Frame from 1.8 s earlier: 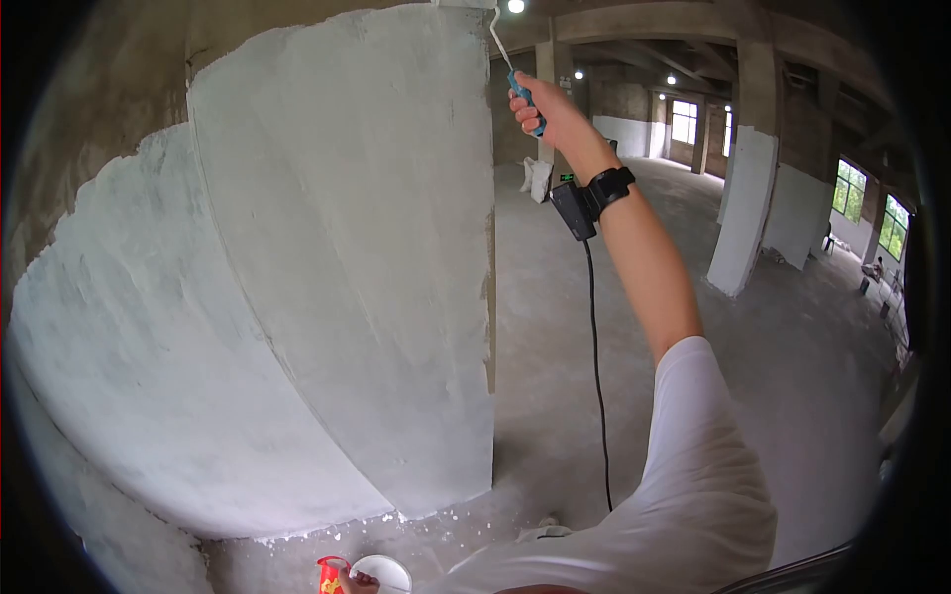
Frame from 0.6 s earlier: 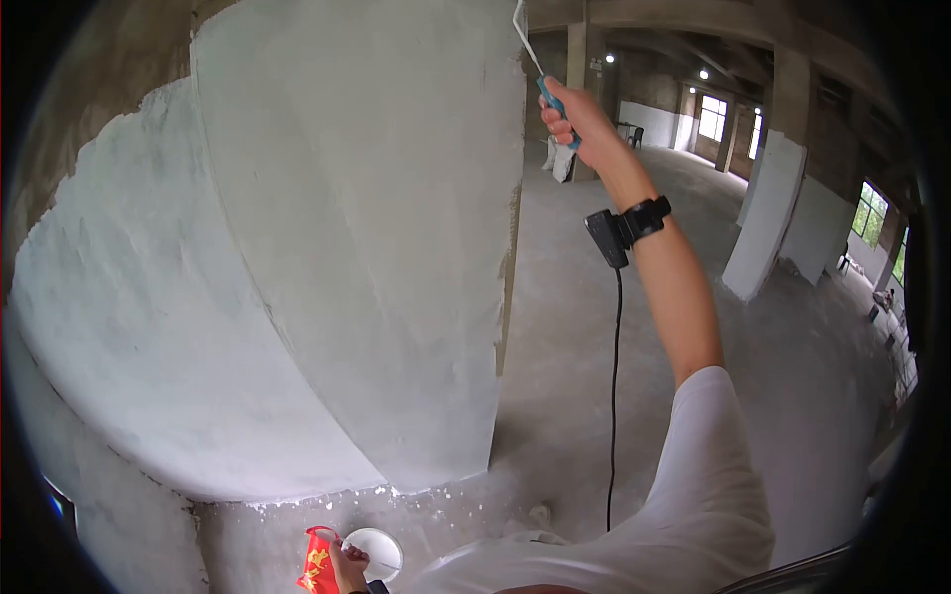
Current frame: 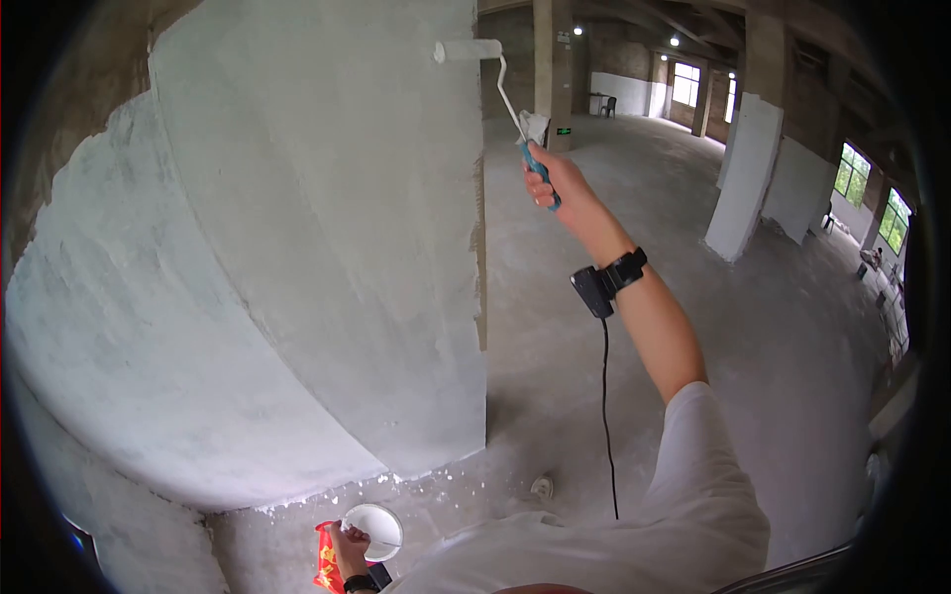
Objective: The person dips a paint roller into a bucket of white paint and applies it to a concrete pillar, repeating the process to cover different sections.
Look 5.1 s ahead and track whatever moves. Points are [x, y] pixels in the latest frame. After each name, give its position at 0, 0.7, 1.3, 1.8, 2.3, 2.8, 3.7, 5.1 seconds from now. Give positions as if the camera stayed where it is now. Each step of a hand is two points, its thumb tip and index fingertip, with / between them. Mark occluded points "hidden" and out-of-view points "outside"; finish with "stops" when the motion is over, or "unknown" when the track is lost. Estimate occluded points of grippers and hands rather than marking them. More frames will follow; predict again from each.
paint roller with blue handle: [502, 89] [506, 83] [507, 183] [508, 239] [507, 232] [508, 266] [510, 338] [495, 183]
white paint bucket: [371, 533] [383, 543] [391, 535] [401, 529] [398, 521] [398, 517] [406, 518] [388, 523]
left hand: [336, 521]/[345, 529] [350, 524]/[358, 531] [357, 520]/[365, 527] [368, 514]/[374, 520] [367, 506]/[372, 515] [366, 504]/[370, 510] [366, 509]/[372, 521] [350, 507]/[359, 517]
right hand: [532, 145]/[531, 172] [529, 130]/[526, 154] [531, 234]/[532, 258] [532, 286]/[534, 309] [530, 281]/[532, 304] [531, 308]/[534, 329] [532, 366]/[535, 381] [525, 231]/[530, 256]

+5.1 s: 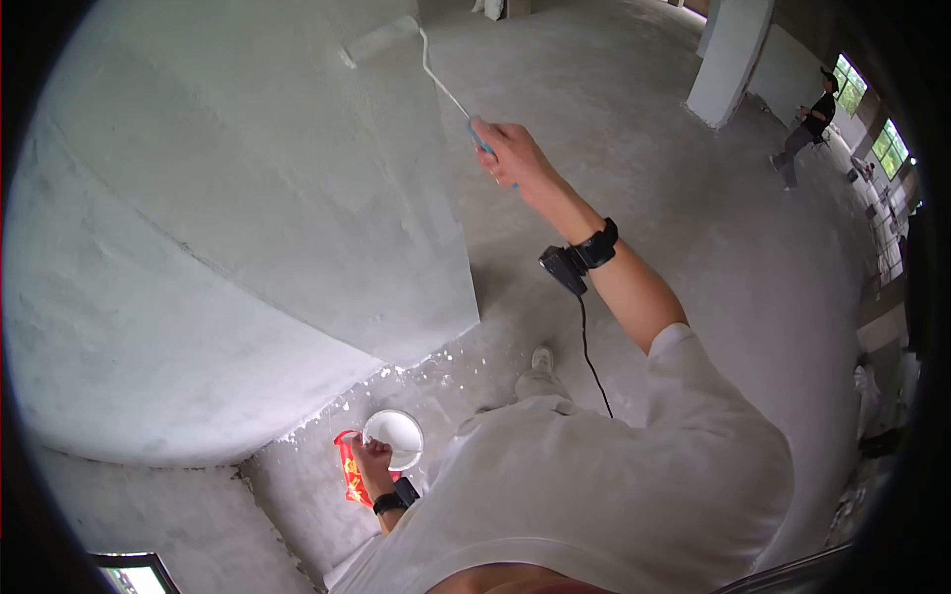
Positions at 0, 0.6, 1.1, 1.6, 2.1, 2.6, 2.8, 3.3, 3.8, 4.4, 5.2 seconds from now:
paint roller with blue handle: [428, 71] [428, 155] [456, 226] [469, 272] [473, 275] [475, 208] [470, 176] [475, 118] [476, 103] outside outside
left hand: [355, 435]/[365, 442] [359, 455]/[369, 462] [354, 459]/[364, 468] [359, 458]/[370, 466] [354, 463]/[366, 469] [353, 446]/[363, 453] [351, 444]/[362, 450] [353, 443]/[365, 451] [353, 445]/[363, 453] [363, 436]/[370, 443] [355, 424]/[364, 437]
right hand: [474, 125]/[485, 154] [459, 200]/[469, 223] [480, 258]/[490, 276] [482, 288]/[489, 303] [488, 294]/[495, 309] [508, 239]/[516, 259] [508, 216]/[512, 240] [513, 161]/[514, 187] [513, 155]/[517, 181] outside [459, 8]/[459, 45]

